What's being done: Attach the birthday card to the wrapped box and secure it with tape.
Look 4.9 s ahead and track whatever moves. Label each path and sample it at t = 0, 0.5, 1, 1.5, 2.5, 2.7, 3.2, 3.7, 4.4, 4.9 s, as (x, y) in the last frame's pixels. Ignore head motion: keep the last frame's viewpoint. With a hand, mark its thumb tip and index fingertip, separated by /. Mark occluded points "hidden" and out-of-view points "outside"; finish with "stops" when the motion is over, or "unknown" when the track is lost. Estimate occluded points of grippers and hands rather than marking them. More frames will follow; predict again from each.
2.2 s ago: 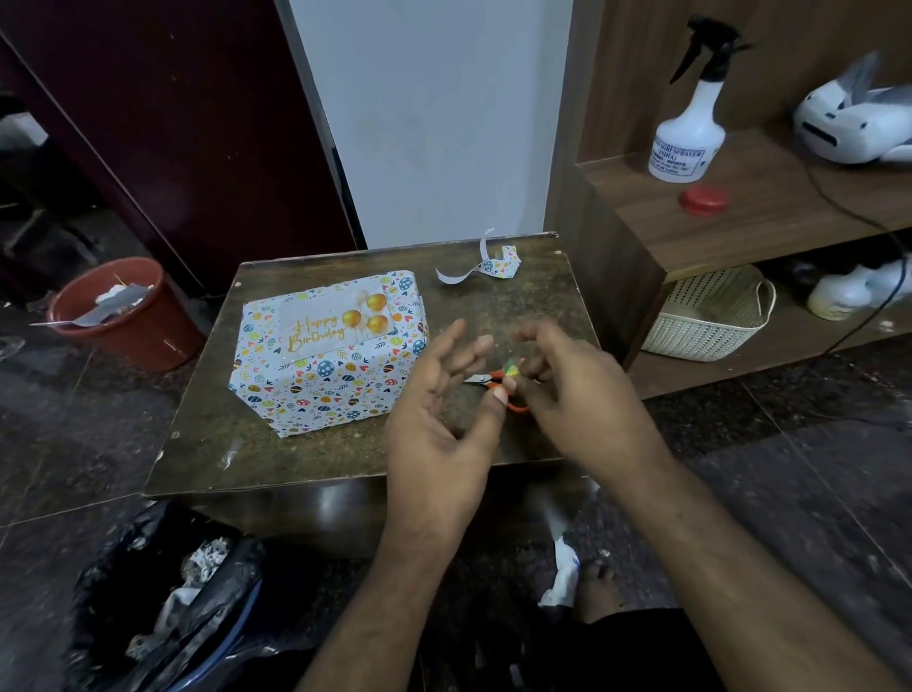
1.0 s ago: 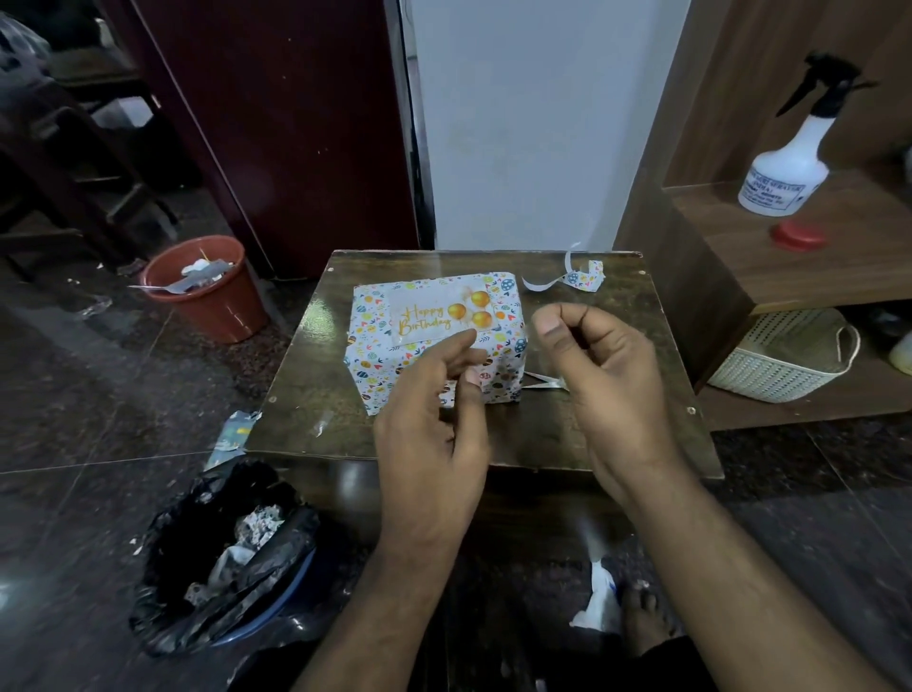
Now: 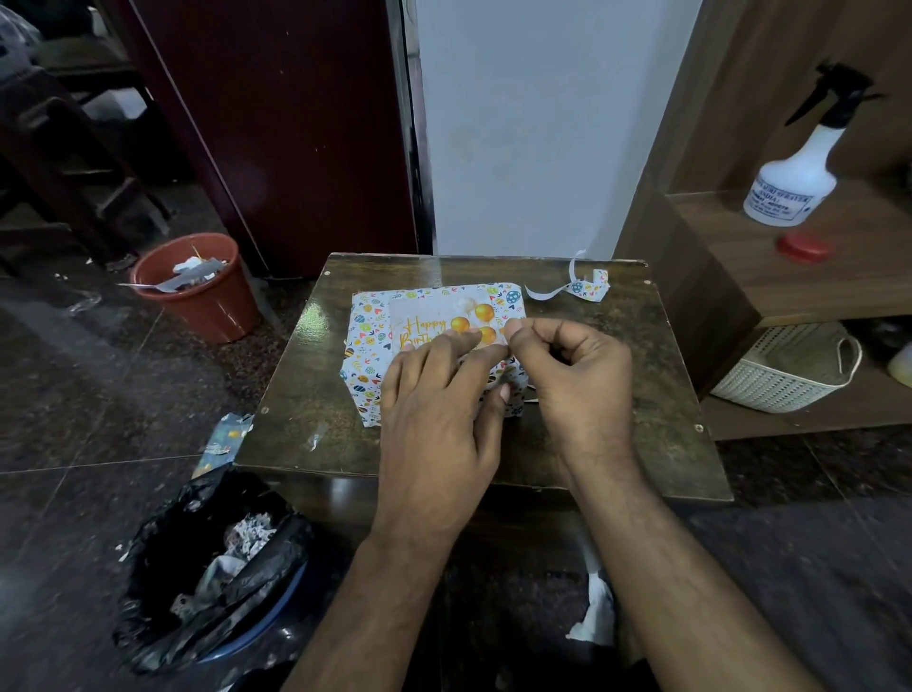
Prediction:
dark wooden cabinet door: (482, 528) (482, 528) (482, 528) (482, 528) (482, 528) (482, 528) (482, 528) (482, 528) outside outside
left hand: (498, 386)/(497, 348) (490, 394)/(500, 354) (490, 394)/(494, 358) (428, 362)/(400, 329) (552, 380)/(547, 369) (604, 417)/(597, 414) (571, 448)/(570, 435) (605, 511)/(568, 456) (615, 519)/(563, 457) outside/(561, 477)
right hand: (513, 323)/(509, 333) (541, 324)/(536, 310) (535, 329)/(541, 330) (502, 380)/(532, 327) (587, 374)/(594, 347) (597, 401)/(609, 364) (577, 421)/(603, 370) (641, 470)/(695, 415) (703, 524)/(730, 508) (580, 635)/(654, 467)

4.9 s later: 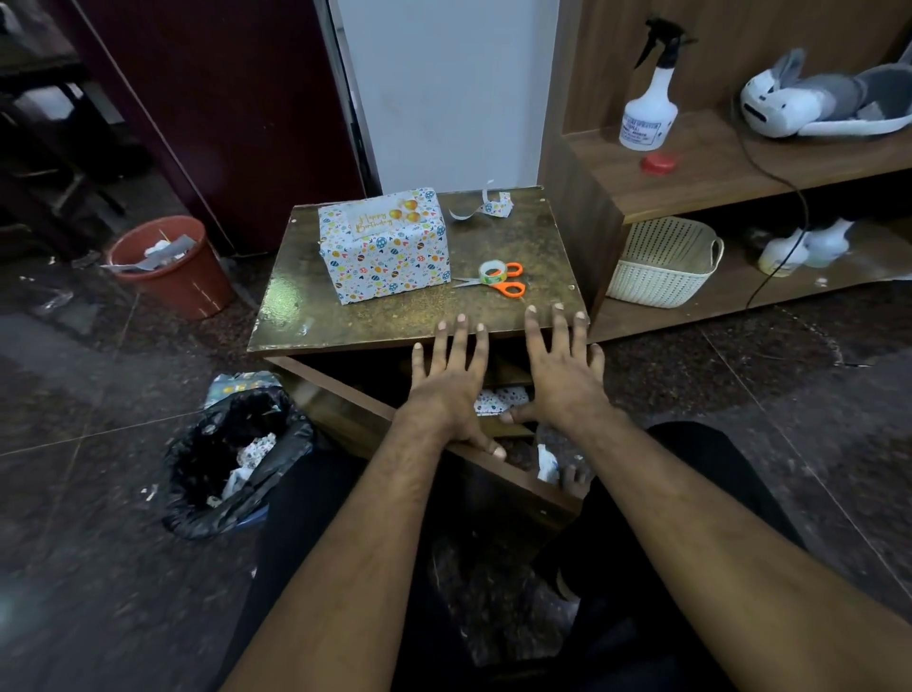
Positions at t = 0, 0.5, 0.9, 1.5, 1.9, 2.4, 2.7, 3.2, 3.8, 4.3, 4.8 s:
orange-handled scissors: (496, 280) (496, 280) (496, 280) (515, 292) (522, 292) (504, 290) (520, 286) (524, 320) (512, 415) (516, 384) (511, 372)
small tape roll: (492, 271) (492, 271) (492, 271) (498, 279) (490, 293) (491, 293) (499, 281) (494, 316) (461, 393) (474, 386) (480, 385)
dark wooden cabinet door: (413, 464) (365, 480) stops
left hand: (503, 455)/(477, 322) (493, 446)/(472, 321) (495, 320)/(466, 268) (501, 284)/(499, 273) (493, 297)/(489, 290) (485, 321)/(493, 305) (481, 304)/(500, 284) (497, 326)/(477, 319) (462, 401)/(459, 400) (474, 391)/(474, 394) (478, 390)/(471, 390)
right hand: (499, 420)/(535, 306) (479, 346)/(531, 283) (500, 293)/(511, 262) (506, 293)/(529, 288) (524, 302)/(546, 315) (505, 303)/(514, 302) (503, 301)/(510, 281) (498, 333)/(497, 335) (499, 409)/(512, 416) (511, 393)/(509, 389) (509, 384)/(524, 371)

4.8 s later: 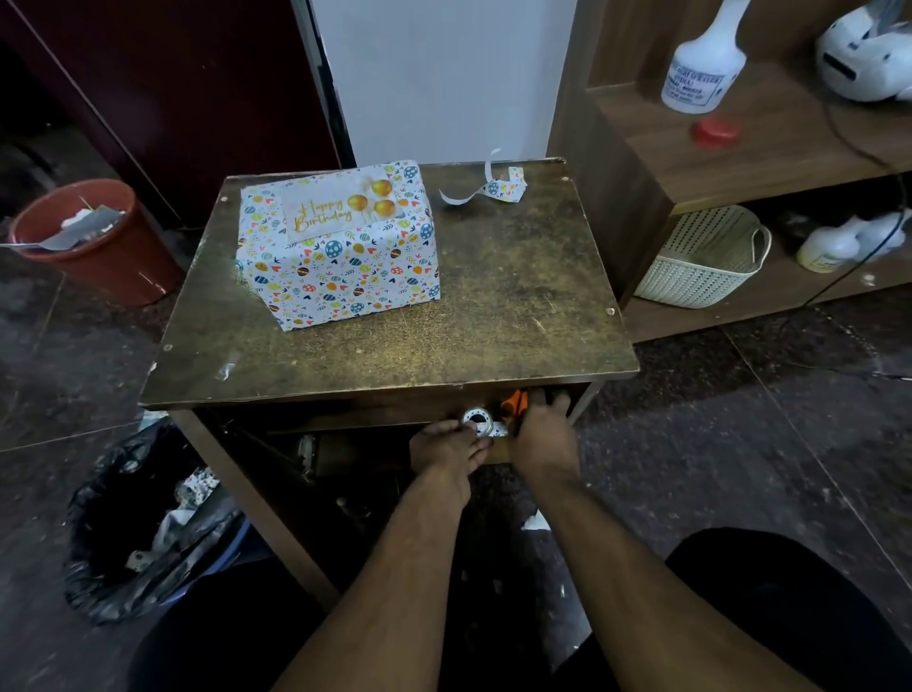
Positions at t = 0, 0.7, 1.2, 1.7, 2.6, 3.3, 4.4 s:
small tape roll: (476, 421) (476, 403) (475, 399) (475, 399) hidden hidden hidden
dark wooden cabinet door: (314, 578) (314, 578) (314, 578) (314, 578) (421, 460) (398, 446) (398, 446)
left hand: (474, 429)/(465, 426) (467, 429)/(482, 407) (465, 427)/(472, 416) (398, 445)/(408, 439) (419, 454)/(404, 423) (412, 377)/(409, 378) (507, 309)/(504, 266)
right hand: (514, 422)/(533, 404) (489, 414)/(482, 414) (490, 433)/(477, 406) (424, 513)/(453, 532) (509, 427)/(490, 408) (476, 368)/(478, 370) (515, 227)/(548, 202)

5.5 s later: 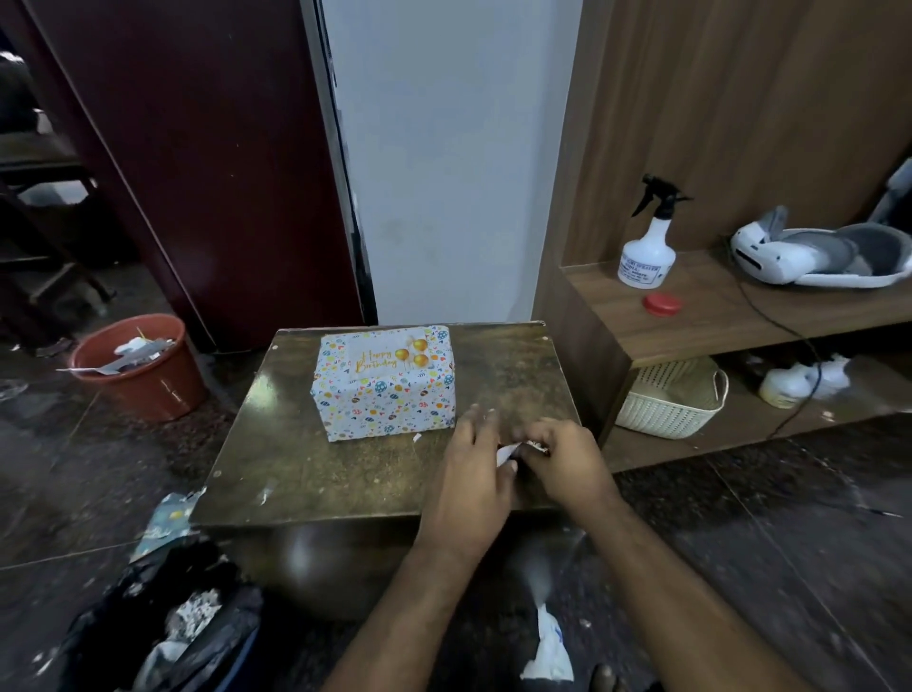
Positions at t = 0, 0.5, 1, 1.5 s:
wrapping paper scrap: (516, 449) (448, 471) (185, 550) (124, 599)
left hand: (506, 460)/(499, 412) (422, 446)/(455, 445) (202, 542)/(185, 536) (31, 655)/(54, 625)
right hand: (522, 452)/(503, 443) (437, 469)/(440, 429) (168, 561)/(131, 556) (137, 585)/(114, 586)

